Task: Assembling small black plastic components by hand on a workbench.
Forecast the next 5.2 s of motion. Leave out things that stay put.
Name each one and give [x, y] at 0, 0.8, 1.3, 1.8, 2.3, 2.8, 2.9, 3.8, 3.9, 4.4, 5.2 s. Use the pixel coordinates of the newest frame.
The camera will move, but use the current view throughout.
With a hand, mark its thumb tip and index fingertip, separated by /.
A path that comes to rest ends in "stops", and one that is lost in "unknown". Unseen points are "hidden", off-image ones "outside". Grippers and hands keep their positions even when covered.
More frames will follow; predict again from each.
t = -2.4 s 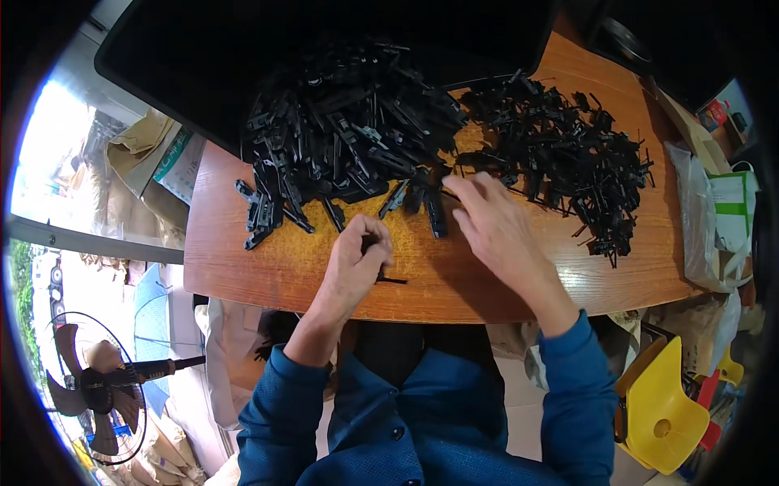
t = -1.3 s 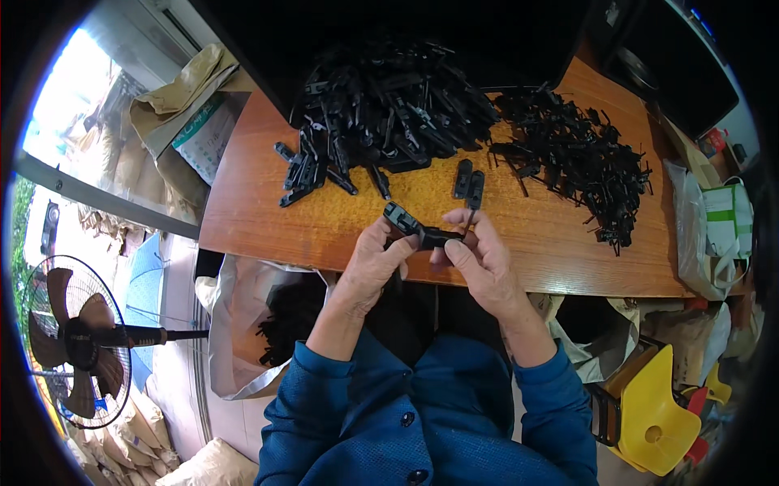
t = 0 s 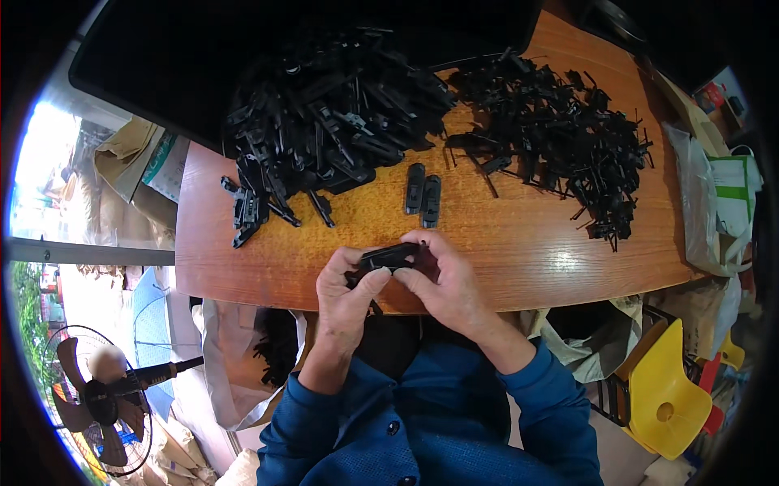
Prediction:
black oblong plastic base: [414, 188] [414, 188] [418, 197] [388, 215] [369, 240] [360, 266] [359, 274] [416, 213] [411, 222] [380, 274] hidden
black plastic lever with pin: hidden hidden [498, 174] [501, 159] [375, 253] [382, 273] [375, 278] hidden hidden hidden hidden
black oblong plastic base: [431, 202] [431, 202] [431, 202] [431, 202] [431, 202] [431, 202] [431, 202] [439, 191] [441, 190] [407, 232] [357, 276]
black plastic lever with pin: hidden hidden hidden [477, 208] [477, 208] [477, 208] [477, 208] [477, 208] [479, 203] [481, 186] [376, 281]
left hand: [389, 271]/[380, 261] [244, 331]/[237, 318] [394, 191]/[417, 174] [388, 236]/[382, 209] [389, 262]/[371, 236] [368, 277]/[361, 251] [364, 276]/[364, 257] [438, 204]/[426, 205] [438, 196]/[423, 188] [405, 232]/[400, 229] [374, 284]/[360, 277]
right hand: [403, 273]/[406, 242] [487, 181]/[492, 156] [506, 190]/[513, 179] [509, 169]/[513, 151] [388, 263]/[392, 249] [384, 282]/[382, 274] [386, 289]/[380, 281] [502, 218]/[492, 200] [501, 211]/[488, 196] [485, 187]/[483, 180] [386, 287]/[380, 270]

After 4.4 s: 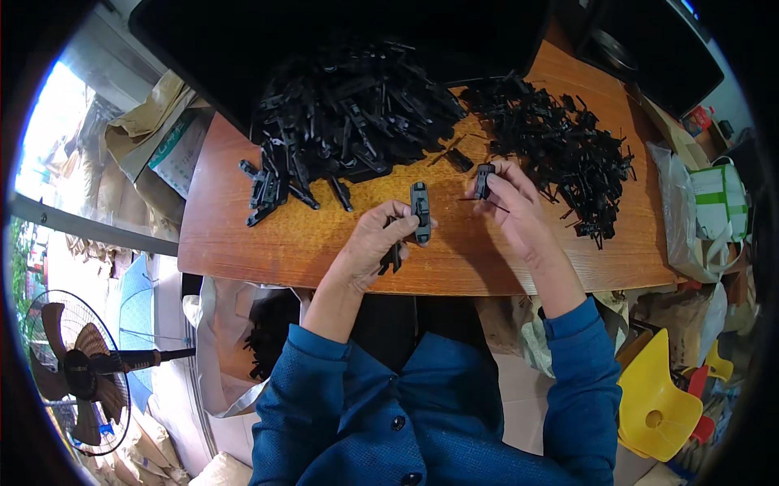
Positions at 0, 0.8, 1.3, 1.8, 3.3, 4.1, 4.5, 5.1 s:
black oblong plastic base: [420, 213] [374, 249] [408, 251] [431, 230] hidden hidden hidden hidden
black plastic lever with pin: [483, 181] [389, 257] [421, 261] [437, 237] hidden hidden hidden hidden
black plastic lever with pin: [459, 159] [459, 159] [459, 159] [459, 159] [396, 224] [371, 258] [400, 251] hidden
black oblong plastic base: hidden hidden hidden hidden [350, 222] [351, 252] [379, 249] hidden
left hand: [416, 217]/[411, 215] [384, 263]/[372, 255] [407, 266]/[397, 253] [443, 236]/[436, 217] [355, 236]/[344, 208] [351, 251]/[354, 246] [380, 256]/[376, 233] [257, 220]/[253, 213]
right hand: [486, 183]/[484, 177] [397, 263]/[392, 249] [429, 258]/[422, 250] [440, 254]/[444, 240] [403, 233]/[410, 210] [391, 262]/[381, 254] [391, 262]/[394, 247] [503, 177]/[502, 152]

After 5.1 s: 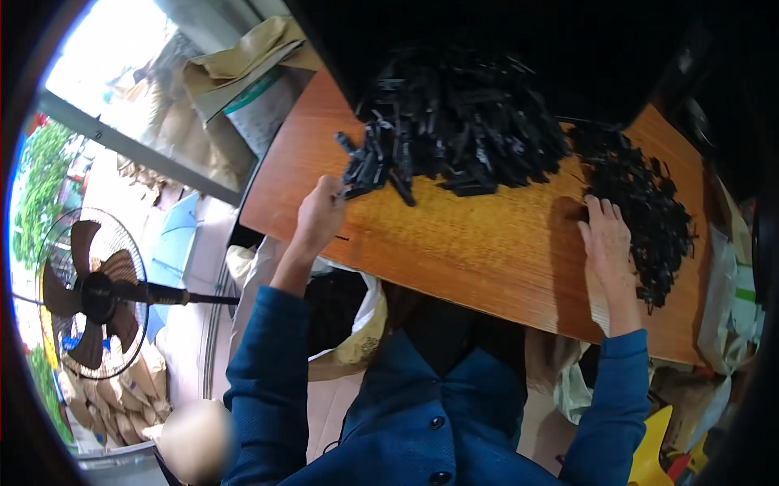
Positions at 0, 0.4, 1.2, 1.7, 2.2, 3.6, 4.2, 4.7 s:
black plastic lever with pin: [583, 213] [552, 223] [454, 289] [444, 290] [358, 302] hidden hidden hidden
black oblong plastic base: [354, 192] [357, 207] [426, 281] [430, 286] [339, 305] hidden hidden hidden
black oblong plastic base: [346, 143] [346, 143] [346, 143] [346, 143] [346, 143] [333, 192] [440, 250] [447, 270]
black plastic lever with pin: hidden hidden hidden hidden hidden [600, 194] [479, 267] [458, 284]
left hand: [339, 196]/[337, 188] [350, 219]/[339, 209] [433, 295]/[439, 268] [430, 282]/[430, 271] [345, 308]/[336, 300] [342, 186]/[333, 182] [433, 260]/[438, 227] [443, 287]/[458, 258]
right hand: [584, 221]/[589, 198] [552, 223]/[554, 200] [450, 291]/[457, 278] [448, 303]/[443, 291] [358, 312]/[363, 295] [600, 198]/[601, 182] [485, 272]/[480, 262] [458, 282]/[466, 285]

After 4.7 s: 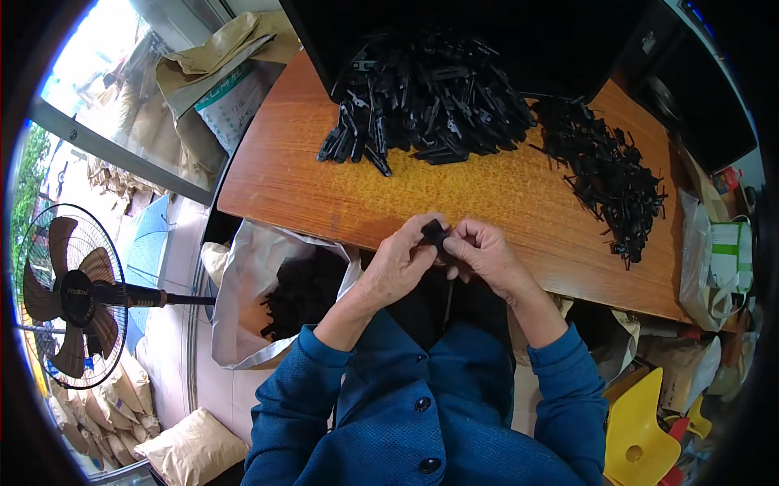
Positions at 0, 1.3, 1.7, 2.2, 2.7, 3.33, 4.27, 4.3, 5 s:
black oblong plastic base: hidden hidden [371, 170] [400, 191] [422, 210] [390, 234] hidden hidden hidden
black plastic lever with pin: hidden hidden [525, 183] [522, 196] [440, 225] [405, 241] hidden hidden hidden
black oblong plastic base: hidden hidden hidden [438, 192] [447, 196] [447, 196] [447, 196] [449, 199] [430, 215]
left hand: [429, 250]/[441, 221] [381, 171]/[376, 172] [374, 190]/[367, 181] [406, 205]/[397, 188] [428, 233]/[416, 196] [396, 242]/[392, 223] [420, 211]/[428, 186] [427, 209]/[434, 186] [432, 230]/[425, 212]
right hand: [444, 243]/[451, 247] [531, 158]/[541, 145] [533, 204]/[535, 195] [521, 203]/[529, 196] [438, 229]/[447, 219] [404, 261]/[414, 232] [561, 177]/[562, 156] [562, 175]/[561, 156] [500, 208]/[487, 201]

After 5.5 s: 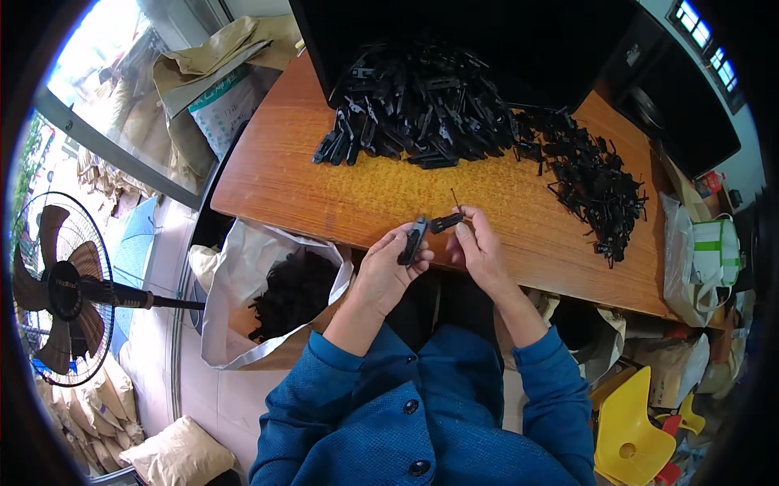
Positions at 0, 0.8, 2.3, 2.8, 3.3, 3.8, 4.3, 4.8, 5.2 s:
black plastic lever with pin: [446, 222] [418, 240] hidden hidden hidden hidden hidden hidden hidden
black oblong plastic base: hidden hidden hidden [423, 164] [455, 173] [464, 203] [461, 267] [462, 297] [452, 264]
black plastic lever with pin: hidden hidden hidden [528, 166] [502, 191] [498, 216] [468, 280] [471, 300] [462, 270]
left hand: [401, 233]/[416, 225] [412, 250]/[408, 222] [432, 181]/[435, 175] [419, 176]/[415, 164] [433, 180]/[443, 167] [459, 209]/[458, 212] [448, 264]/[448, 271] [464, 289]/[465, 296] [459, 266]/[459, 258]
right hand: [459, 227]/[455, 212] [424, 253]/[430, 240] [536, 173]/[544, 159] [525, 174]/[533, 167] [504, 196]/[499, 195] [497, 225]/[495, 219] [483, 295]/[481, 284] [476, 318]/[475, 309] [476, 285]/[477, 277]

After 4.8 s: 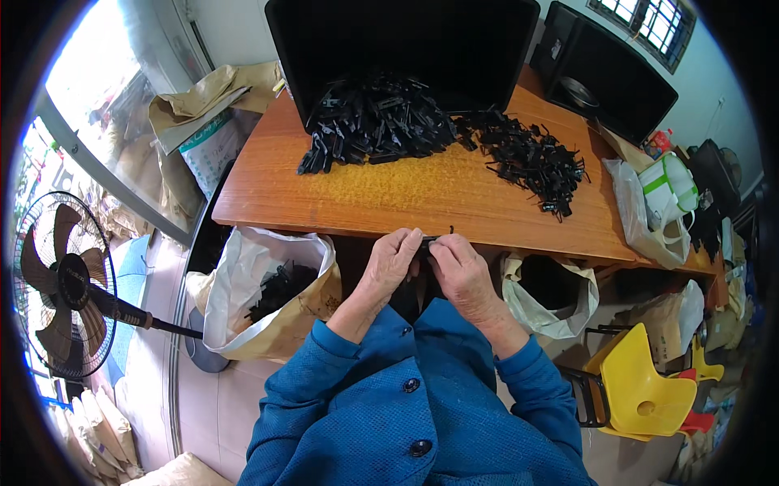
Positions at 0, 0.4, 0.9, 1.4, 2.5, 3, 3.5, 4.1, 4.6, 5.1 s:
black oblong plastic base: [422, 244] [408, 217] [408, 198] [420, 217] [382, 244] [390, 242] [292, 245] hidden hidden hidden
black plastic lever with pin: [430, 245] [417, 220] [423, 203] [432, 224] [397, 248] [402, 247] hidden hidden hidden hidden
black oblong plastic base: hidden hidden hidden hidden hidden hidden hidden hidden [333, 173] [388, 189]
black plastic lever with pin: hidden hidden hidden hidden hidden hidden hidden hidden [501, 159] [406, 189]
left hand: [422, 236]/[426, 246] [414, 219]/[415, 217] [406, 191]/[404, 197] [419, 213]/[413, 216] [381, 245]/[375, 238] [388, 245]/[387, 230] [296, 250]/[299, 240] [331, 172]/[325, 163] [332, 181]/[330, 176] [382, 197]/[385, 178]
right hand: [438, 262]/[434, 249] [430, 229]/[427, 217] [426, 210]/[432, 180] [430, 236]/[428, 215] [390, 259]/[389, 241] [399, 256]/[395, 234] [408, 225]/[411, 201] [501, 185]/[502, 176] [499, 164]/[502, 157] [419, 189]/[413, 187]

